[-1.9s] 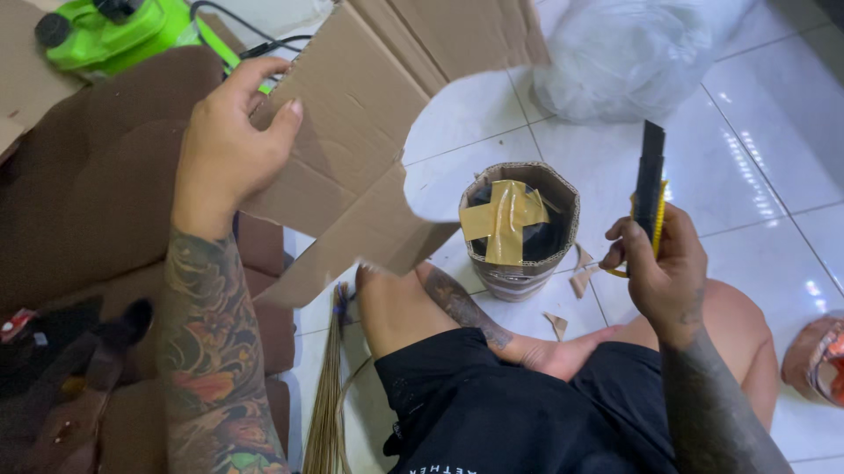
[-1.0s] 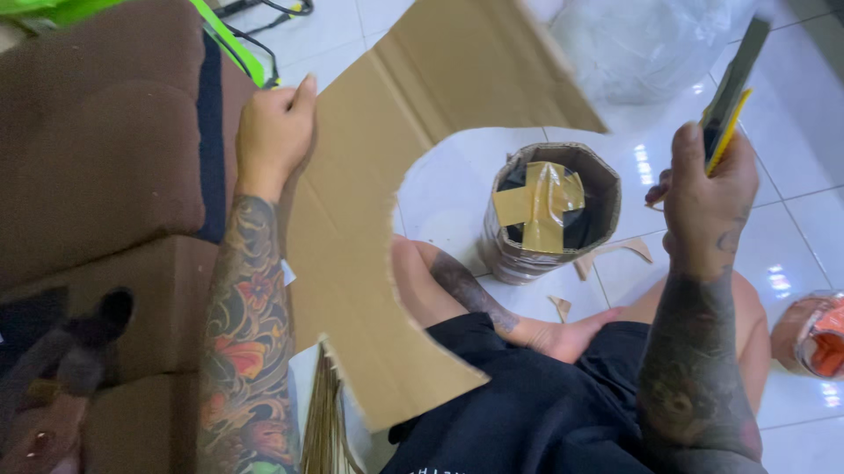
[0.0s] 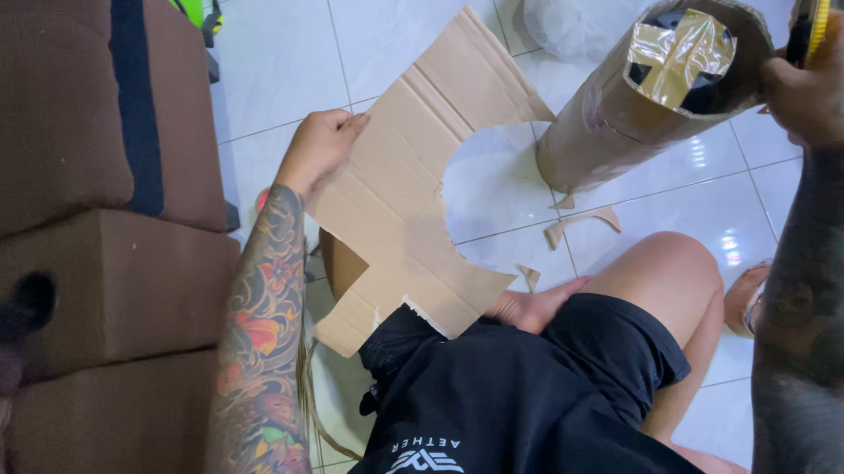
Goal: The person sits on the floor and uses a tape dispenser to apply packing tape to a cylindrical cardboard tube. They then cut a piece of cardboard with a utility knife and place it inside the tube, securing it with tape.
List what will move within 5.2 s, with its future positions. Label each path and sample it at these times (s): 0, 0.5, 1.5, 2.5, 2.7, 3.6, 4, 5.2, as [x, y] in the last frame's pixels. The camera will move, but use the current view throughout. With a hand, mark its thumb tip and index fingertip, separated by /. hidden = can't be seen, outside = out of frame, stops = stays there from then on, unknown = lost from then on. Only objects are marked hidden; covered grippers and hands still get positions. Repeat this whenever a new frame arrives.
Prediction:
brown cardboard sheet with green print: [396, 191] [391, 188] [413, 181] [421, 177] [424, 173] [425, 183] [427, 173] hidden
yellow utility knife: [807, 29] [687, 68] [450, 145] [454, 124] [459, 130] [474, 176] [465, 149] [460, 195]
taped cardboard tube: [646, 99] [545, 84] stops
left hand: [361, 118]/[355, 132] [379, 120]/[372, 119] [406, 112]/[405, 117] [417, 97]/[417, 100] [421, 95]/[422, 95] [423, 100]/[420, 105] [421, 99]/[419, 104] unknown
right hand: [767, 66]/[786, 43] [759, 140]/[808, 100] [455, 173]/[462, 144] [454, 148]/[461, 126] [461, 156]/[471, 135] [477, 206]/[488, 187] [467, 174]/[479, 164] [461, 216]/[472, 200]

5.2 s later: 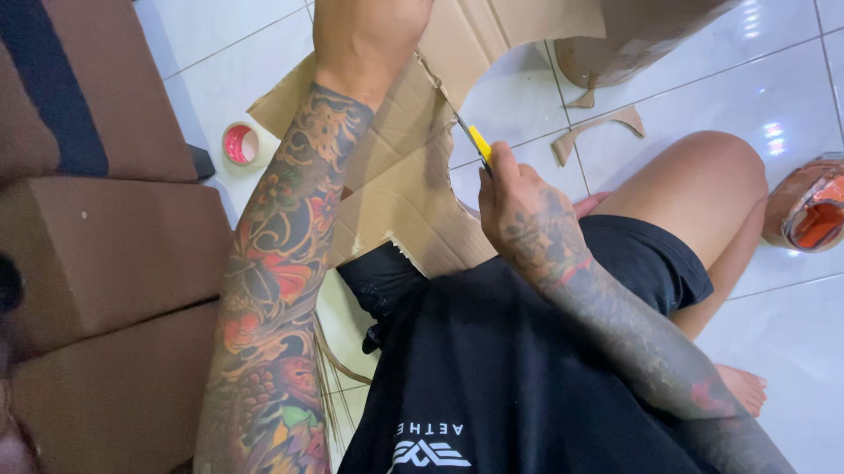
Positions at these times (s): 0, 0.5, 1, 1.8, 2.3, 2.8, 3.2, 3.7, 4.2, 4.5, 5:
brown cardboard sheet with green print: hidden hidden hidden [402, 73] [426, 65] [454, 68] [449, 81] [442, 91] [438, 79] [415, 59] [364, 33]
yellow utility knife: [477, 142] [492, 174] [628, 135] [458, 8] [499, 130] [477, 71] [470, 55] [478, 91] [475, 72] [463, 61] [465, 60]
right hand: [480, 172]/[494, 149] [496, 196]/[506, 180] [602, 160]/[603, 144] [461, 30]/[479, 26] [517, 142]/[531, 111] [483, 98]/[497, 87] [477, 98]/[494, 94] [479, 107]/[493, 101] [481, 111]/[496, 106] [474, 101]/[489, 94] [479, 90]/[491, 83]

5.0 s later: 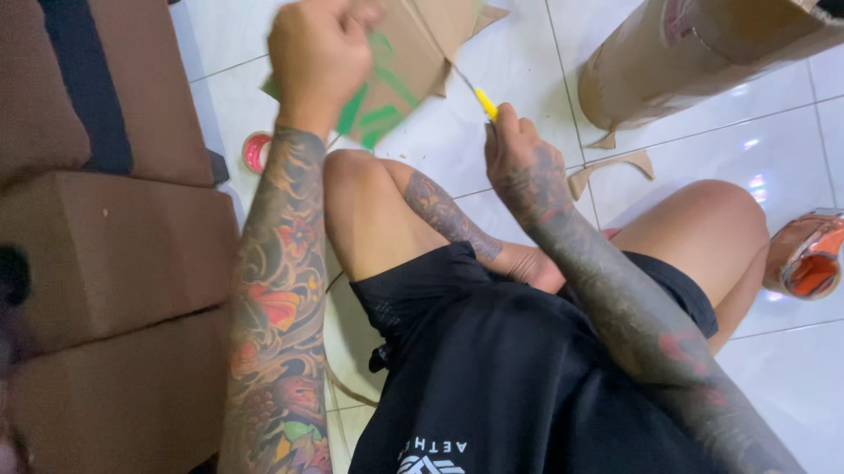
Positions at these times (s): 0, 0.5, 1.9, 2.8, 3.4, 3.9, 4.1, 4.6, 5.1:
brown cardboard sheet with green print: [389, 72] [364, 32] outside [654, 127] [690, 125] [684, 150] [675, 141] [669, 111] [645, 84]
yellow utility knife: [484, 103] [508, 135] hidden hidden [769, 166] stops
taped cardboard tube: [686, 55] [686, 55] [719, 90] [569, 199] stops
left hand: [366, 4]/[357, 17] outside outside [596, 86]/[603, 42] [535, 126]/[623, 75] [617, 102]/[599, 35] [617, 96]/[605, 17] [617, 69]/outside [583, 77]/[530, 11]
right hand: [496, 132]/[508, 126] [512, 148]/[524, 145] outside [757, 98]/[729, 60] [776, 160]/[761, 155] [843, 150]/[835, 92] [741, 157]/[815, 77] [740, 125]/[785, 49] [717, 72]/[728, 2]

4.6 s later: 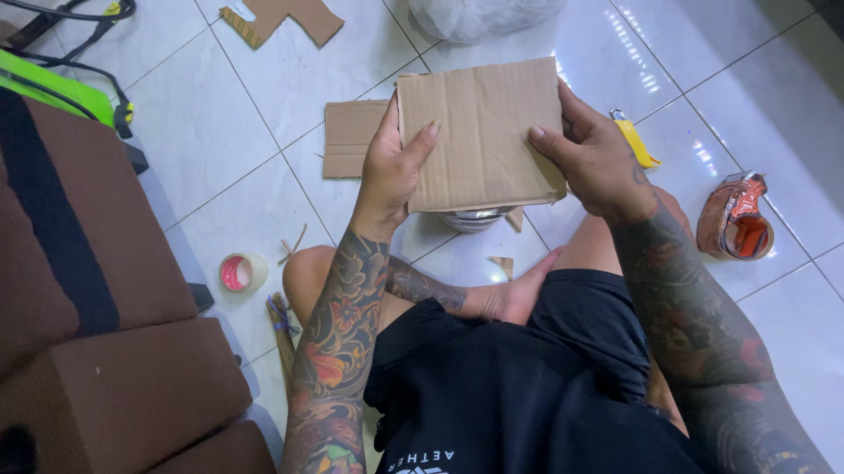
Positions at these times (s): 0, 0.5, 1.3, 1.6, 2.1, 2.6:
brown cardboard sheet with green print: [480, 136] [461, 124] [424, 147] [457, 159] [455, 157] [451, 156]
left hand: [434, 121]/[420, 78] [415, 134]/[367, 104] [391, 156]/[282, 90] [428, 141]/[395, 69] [419, 133]/[406, 103] [418, 127]/[407, 104]
right hand: [534, 128]/[544, 70] [506, 100]/[498, 54] [585, 123]/[584, 84] [537, 210]/[533, 179] [512, 195]/[518, 178] [502, 197]/[512, 197]

